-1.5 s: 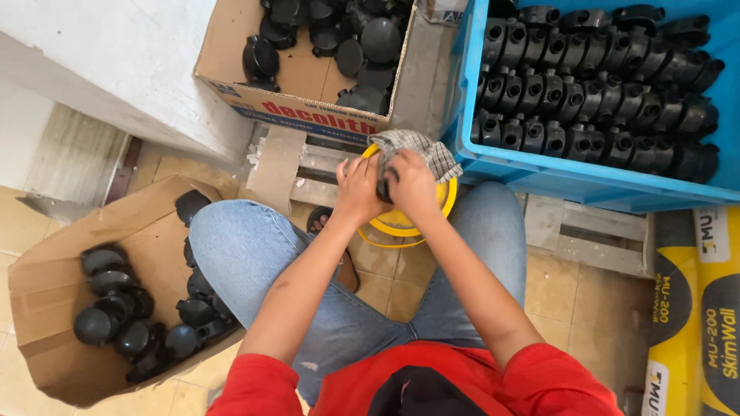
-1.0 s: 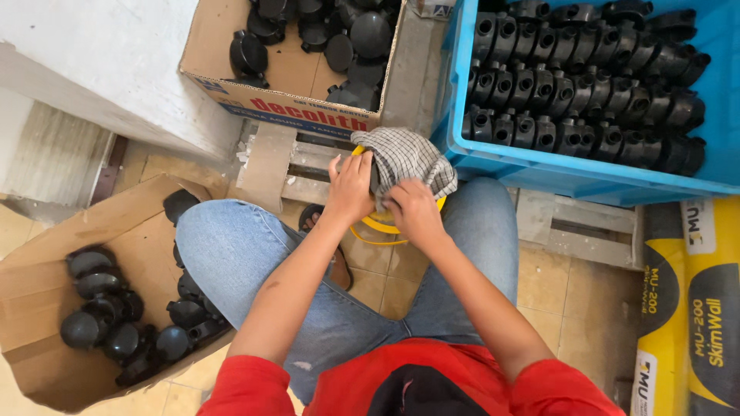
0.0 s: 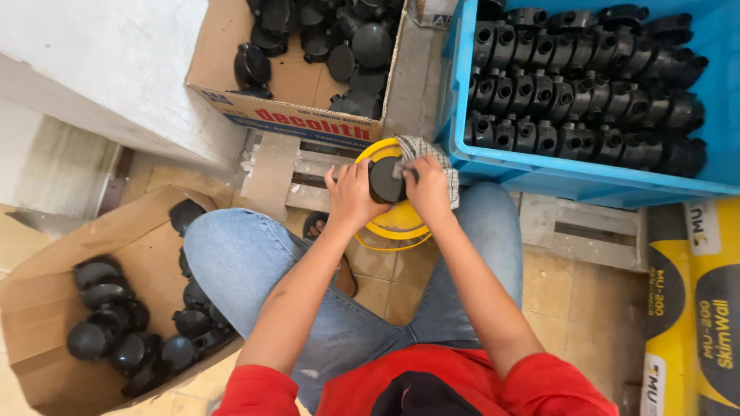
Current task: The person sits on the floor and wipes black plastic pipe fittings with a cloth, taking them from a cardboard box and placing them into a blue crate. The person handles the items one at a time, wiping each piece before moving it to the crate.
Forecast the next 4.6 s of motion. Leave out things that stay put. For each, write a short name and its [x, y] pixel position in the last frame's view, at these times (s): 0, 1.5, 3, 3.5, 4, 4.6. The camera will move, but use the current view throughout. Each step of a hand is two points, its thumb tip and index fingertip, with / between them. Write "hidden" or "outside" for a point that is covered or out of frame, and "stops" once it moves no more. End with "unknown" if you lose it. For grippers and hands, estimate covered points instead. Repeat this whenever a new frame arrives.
checkered cloth: [430, 162] [411, 147] [417, 159] stops
round black plastic pipe fitting: [386, 180] [400, 176] [382, 174] stops
left hand: [384, 208]/[367, 163] [391, 197]/[395, 161] [383, 202]/[370, 146] stops
right hand: [407, 173]/[409, 171] [412, 154]/[413, 150] [406, 182]/[402, 175] [391, 192]/[391, 188] [389, 175]/[387, 172] [388, 163]/[387, 164]

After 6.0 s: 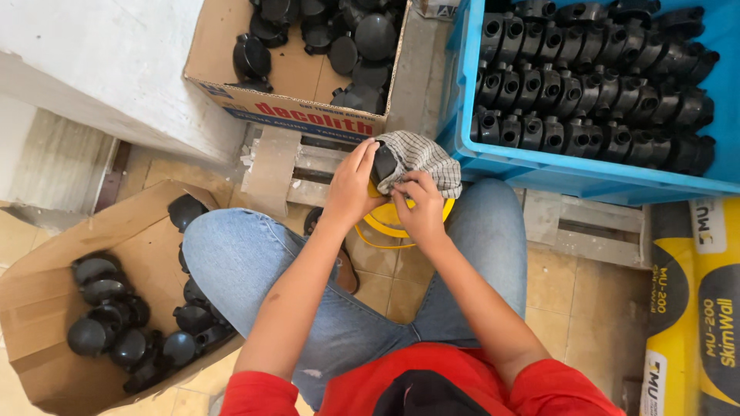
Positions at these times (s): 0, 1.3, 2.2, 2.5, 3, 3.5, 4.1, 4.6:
round black plastic pipe fitting: [385, 165] [391, 175] [389, 179] [392, 181] [376, 168] [389, 171] [385, 165] [391, 167]
left hand: [387, 196]/[379, 142] [378, 201]/[396, 160] [388, 205]/[393, 171] [389, 203]/[394, 172] [380, 198]/[374, 149] [399, 198]/[381, 146] [392, 175]/[364, 164] [383, 164]/[373, 159]
right hand: [394, 188]/[397, 187] [410, 157]/[396, 146] [407, 170]/[395, 152] [419, 185]/[395, 159] [408, 175]/[389, 163] [394, 183]/[401, 163] [422, 188]/[423, 173] [412, 194]/[410, 183]

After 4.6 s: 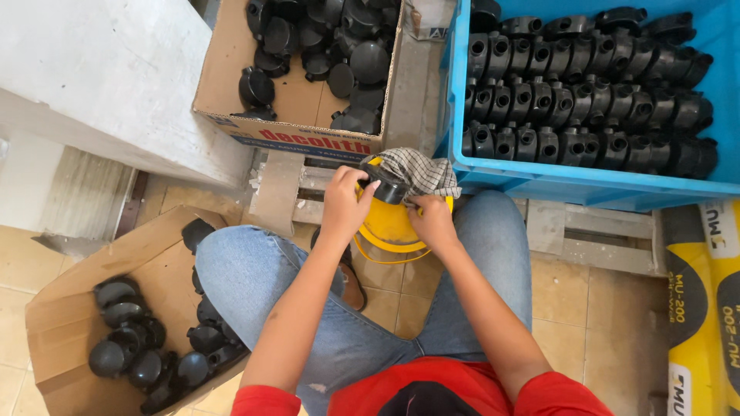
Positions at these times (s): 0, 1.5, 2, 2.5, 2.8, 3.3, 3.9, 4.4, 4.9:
round black plastic pipe fitting: [386, 185] [377, 186] [375, 185] [372, 187] [372, 187] [368, 184] stops
right hand: [410, 210]/[408, 199] [388, 208]/[385, 182] [391, 204]/[393, 182] [386, 206]/[387, 178] [374, 220]/[384, 176] [366, 252]/[375, 207] [363, 244]/[373, 199] [369, 236]/[378, 195] [373, 229]/[379, 187]

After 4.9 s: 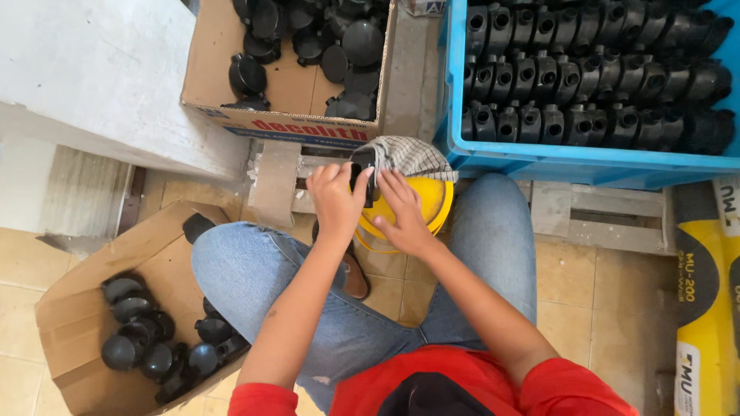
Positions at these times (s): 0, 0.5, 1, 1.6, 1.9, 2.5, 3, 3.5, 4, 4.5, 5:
round black plastic pipe fitting: [363, 172] [367, 177] [356, 182] [364, 175] [374, 174] [383, 177] [362, 183] stops
left hand: [371, 172]/[353, 170] [378, 176]/[361, 170] [365, 171]/[348, 166] [363, 169]/[349, 161] [384, 185]/[376, 170] [383, 194]/[373, 177] [352, 187]/[354, 164] [371, 212]/[357, 160] [369, 208]/[355, 155] [368, 211]/[359, 161] [366, 209]/[359, 160]
right hand: [371, 219]/[376, 176] [377, 212]/[379, 169] [367, 229]/[369, 180] [363, 238]/[370, 186] [396, 195]/[387, 165] [400, 180]/[391, 162] [382, 231]/[378, 201] [379, 202]/[374, 174] [390, 211]/[384, 189] [377, 204]/[375, 173] [368, 204]/[369, 168]

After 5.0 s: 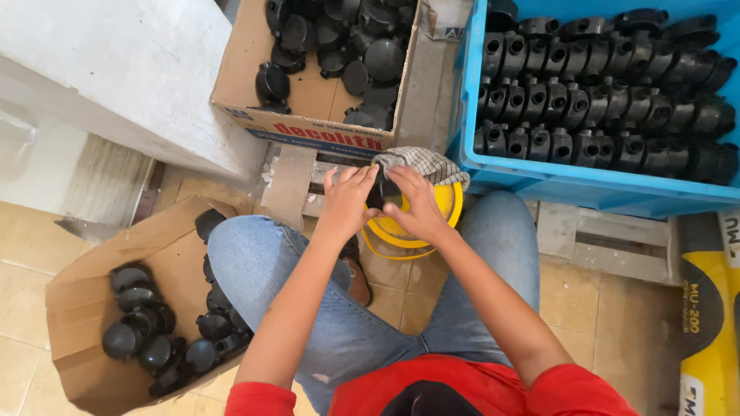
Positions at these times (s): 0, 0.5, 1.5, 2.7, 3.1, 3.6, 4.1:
round black plastic pipe fitting: [378, 187] [384, 190] [388, 193] [386, 183] [400, 181] [440, 190] [439, 194]
left hand: [378, 214]/[375, 167] [383, 215]/[380, 165] [386, 219]/[387, 171] [366, 162]/[357, 171] [414, 188]/[393, 190] [444, 204]/[424, 172] [434, 230]/[415, 180]
right hand: [381, 208]/[385, 175] [391, 211]/[388, 182] [396, 215]/[387, 184] [398, 212]/[417, 174] [388, 217]/[422, 170] [447, 211]/[456, 162] [464, 202]/[450, 190]

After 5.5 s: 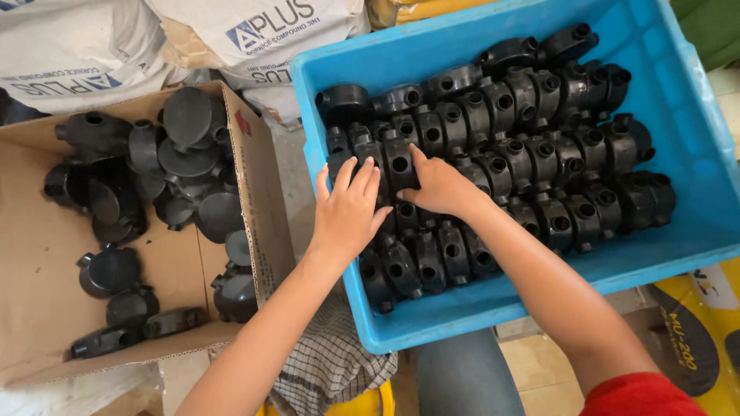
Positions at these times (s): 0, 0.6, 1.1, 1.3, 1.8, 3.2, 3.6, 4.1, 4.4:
checkered cloth: [330, 358] [330, 358] [330, 358] [330, 358] [330, 358] [306, 368] outside [306, 378] [313, 384]
round black plastic pipe fitting: [399, 162] [373, 160] stops
round black plastic pipe fitting: [110, 199] [110, 199] [110, 199] [110, 199] [94, 221] outside [277, 415] outside [276, 410]
left hand: [388, 208]/[375, 172] [375, 203]/[363, 170] [119, 243]/[95, 224] [115, 252]/[92, 218] [101, 250]/[89, 232] outside/[234, 413] outside/[253, 400] outside/[252, 404] outside/[255, 394]
right hand: [398, 203]/[413, 153] [398, 202]/[412, 133] [137, 256]/[119, 212] [108, 234]/[144, 208] [112, 220]/[131, 219] [341, 376]/[346, 379] outside [305, 404]/[292, 392] outside

